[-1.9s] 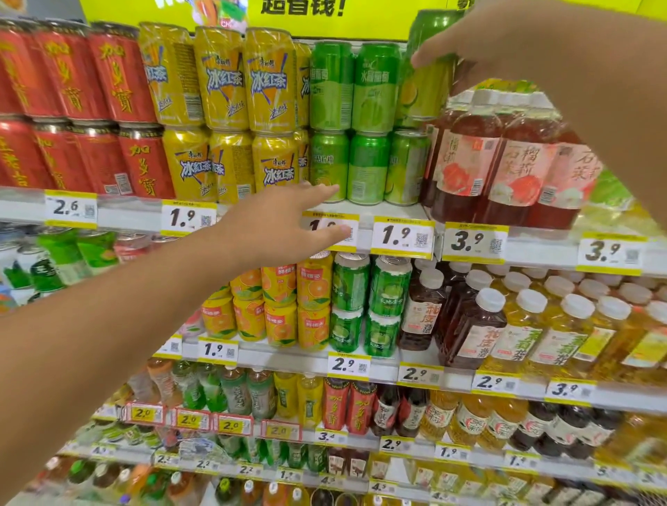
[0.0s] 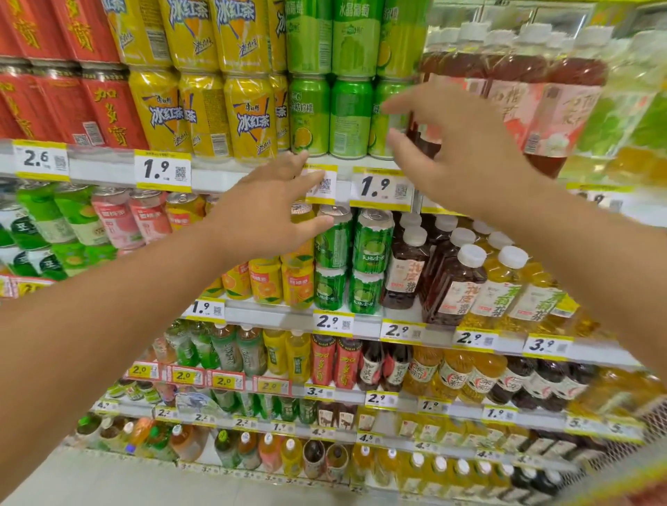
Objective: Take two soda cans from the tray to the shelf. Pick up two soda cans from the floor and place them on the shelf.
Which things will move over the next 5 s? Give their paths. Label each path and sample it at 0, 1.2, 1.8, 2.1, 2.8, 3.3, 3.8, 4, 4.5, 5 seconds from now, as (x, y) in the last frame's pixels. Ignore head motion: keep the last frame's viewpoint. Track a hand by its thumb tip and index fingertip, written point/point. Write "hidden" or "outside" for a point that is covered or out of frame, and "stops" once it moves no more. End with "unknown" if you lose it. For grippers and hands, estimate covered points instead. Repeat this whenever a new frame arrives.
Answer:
green soda can: hidden outside outside outside outside outside outside outside (351, 466) (358, 366)
green soda can: hidden outside outside outside outside outside outside outside (402, 499) (465, 408)

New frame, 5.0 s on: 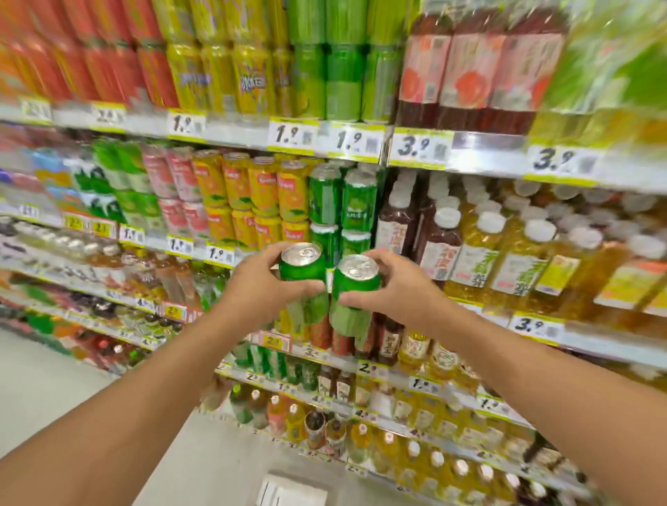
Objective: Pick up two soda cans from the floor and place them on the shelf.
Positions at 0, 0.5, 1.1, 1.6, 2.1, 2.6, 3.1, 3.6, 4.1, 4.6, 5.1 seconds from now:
green soda can: (303, 282) (282, 162) (274, 128) (272, 133) (274, 136) (292, 131) (312, 55) outside (307, 4) (304, 5) (305, 9)
green soda can: (354, 294) (333, 151) (309, 53) (293, 71) (292, 72) stops
left hand: (325, 286)/(308, 250) (299, 150)/(278, 123) (286, 107)/(272, 83) (281, 114)/(273, 91) (283, 111)/(274, 88) (300, 103)/(289, 78) (280, 91)/(279, 90) (281, 172)/(285, 135) (277, 175)/(282, 135) (278, 178)/(283, 138) (277, 186)/(282, 147)
right hand: (336, 299)/(351, 263) (315, 129)/(346, 119) (283, 24)/(330, 15) (270, 57)/(314, 45) (289, 53)/(326, 50) (269, 131)/(290, 113) (280, 28)/(313, 26) outside outside outside (293, 119)/(315, 86)

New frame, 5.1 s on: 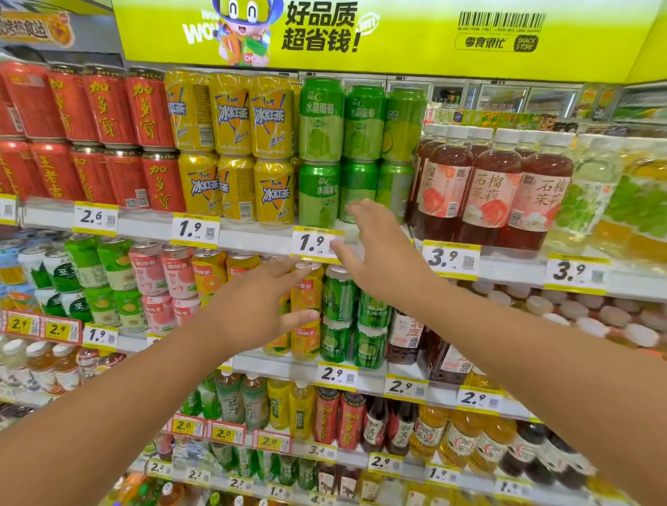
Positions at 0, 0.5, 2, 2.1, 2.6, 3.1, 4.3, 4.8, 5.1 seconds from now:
green soda can: hidden hidden outside outside outside outside outside (347, 458) (353, 404)
green soda can: hidden hidden outside outside outside outside outside (407, 463) (429, 409)
left hand: (319, 311)/(312, 261) (321, 369)/(310, 316) outside outside outside outside outside (366, 470)/(340, 433) (373, 404)/(345, 371)
right hand: (334, 242)/(350, 207) (338, 367)/(341, 317) outside outside outside outside outside (392, 486)/(399, 438) (403, 424)/(402, 371)

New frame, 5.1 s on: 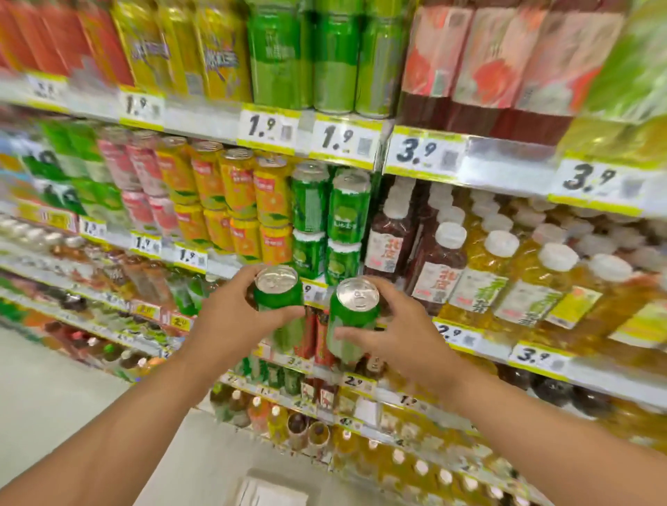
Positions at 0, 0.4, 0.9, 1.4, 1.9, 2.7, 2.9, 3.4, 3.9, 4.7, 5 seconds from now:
green soda can: (279, 306) (247, 198) (246, 120) (237, 102) (244, 111) (277, 84) outside outside outside outside hidden
green soda can: (352, 318) (338, 194) (334, 15) (324, 59) stops
left hand: (305, 310)/(284, 274) (282, 201)/(261, 170) (282, 111)/(266, 82) (277, 95)/(267, 72) (283, 103)/(273, 80) (262, 110)/(260, 78) (261, 176)/(261, 115) (256, 199)/(270, 145) (261, 200)/(270, 143) (277, 206)/(278, 151) (284, 281)/(284, 225)
right hand: (334, 334)/(349, 283) (317, 196)/(346, 158) outside (293, 32)/(334, 25) (311, 38)/(373, 25) (247, 95)/(297, 78) outside outside outside (301, 213)/(323, 152) (310, 287)/(328, 232)

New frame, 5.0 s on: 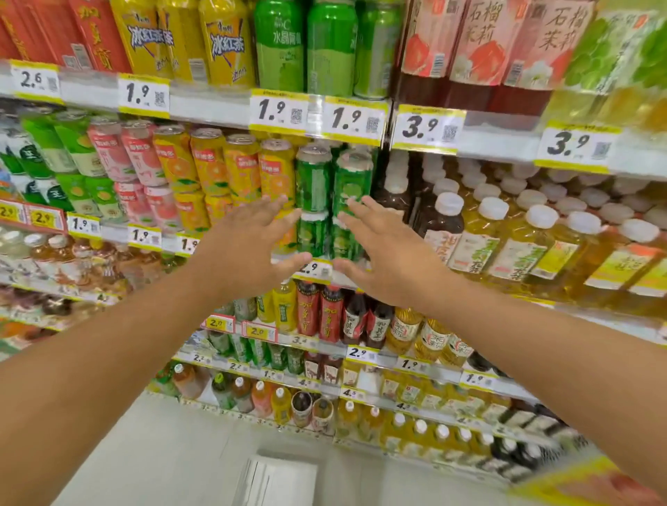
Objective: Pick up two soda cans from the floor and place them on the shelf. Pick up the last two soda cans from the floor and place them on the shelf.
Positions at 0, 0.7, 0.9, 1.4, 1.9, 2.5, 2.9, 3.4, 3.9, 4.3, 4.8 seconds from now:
green soda can: hidden outside outside outside outside outside outside (338, 449) (332, 360) (324, 279) (310, 209)
yellow-green soda can: hidden outside outside outside outside outside outside (363, 479) (390, 384) (414, 283) (399, 76)
left hand: (310, 253)/(300, 205) (335, 421)/(325, 382) (342, 453)/(333, 417) (348, 498)/(337, 467) outside/(345, 488) outside outside/(342, 501) (346, 463)/(336, 432) (345, 373)/(324, 336) (342, 288)/(314, 247) (330, 221)/(308, 178)
right hand: (333, 258)/(343, 208) (355, 412)/(361, 380) (359, 447)/(363, 419) (358, 498)/(362, 473) outside/(358, 498) outside outside/(357, 501) (358, 460)/(365, 435) (360, 382)/(371, 347) (361, 302)/(372, 260) (365, 132)/(387, 89)

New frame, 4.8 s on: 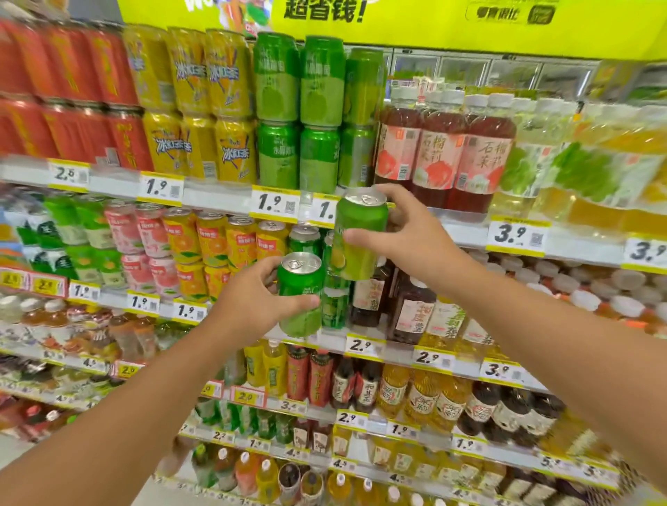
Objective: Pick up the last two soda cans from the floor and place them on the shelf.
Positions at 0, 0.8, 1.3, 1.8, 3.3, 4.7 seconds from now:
green soda can: (300, 294) (287, 279) (284, 286) (283, 285) (359, 110) (359, 83)
yellow-green soda can: (359, 234) (340, 151) (333, 160) stops
left hand: (317, 300)/(299, 261) (304, 284)/(288, 244) (304, 294)/(292, 254) (306, 292)/(290, 251) (300, 313)/(299, 258) (298, 285)/(295, 239)
right hand: (344, 235)/(361, 199) (334, 138)/(365, 135) (342, 153)/(360, 132) (339, 155)/(369, 120) (342, 111)/(361, 106) (342, 110)/(379, 98)

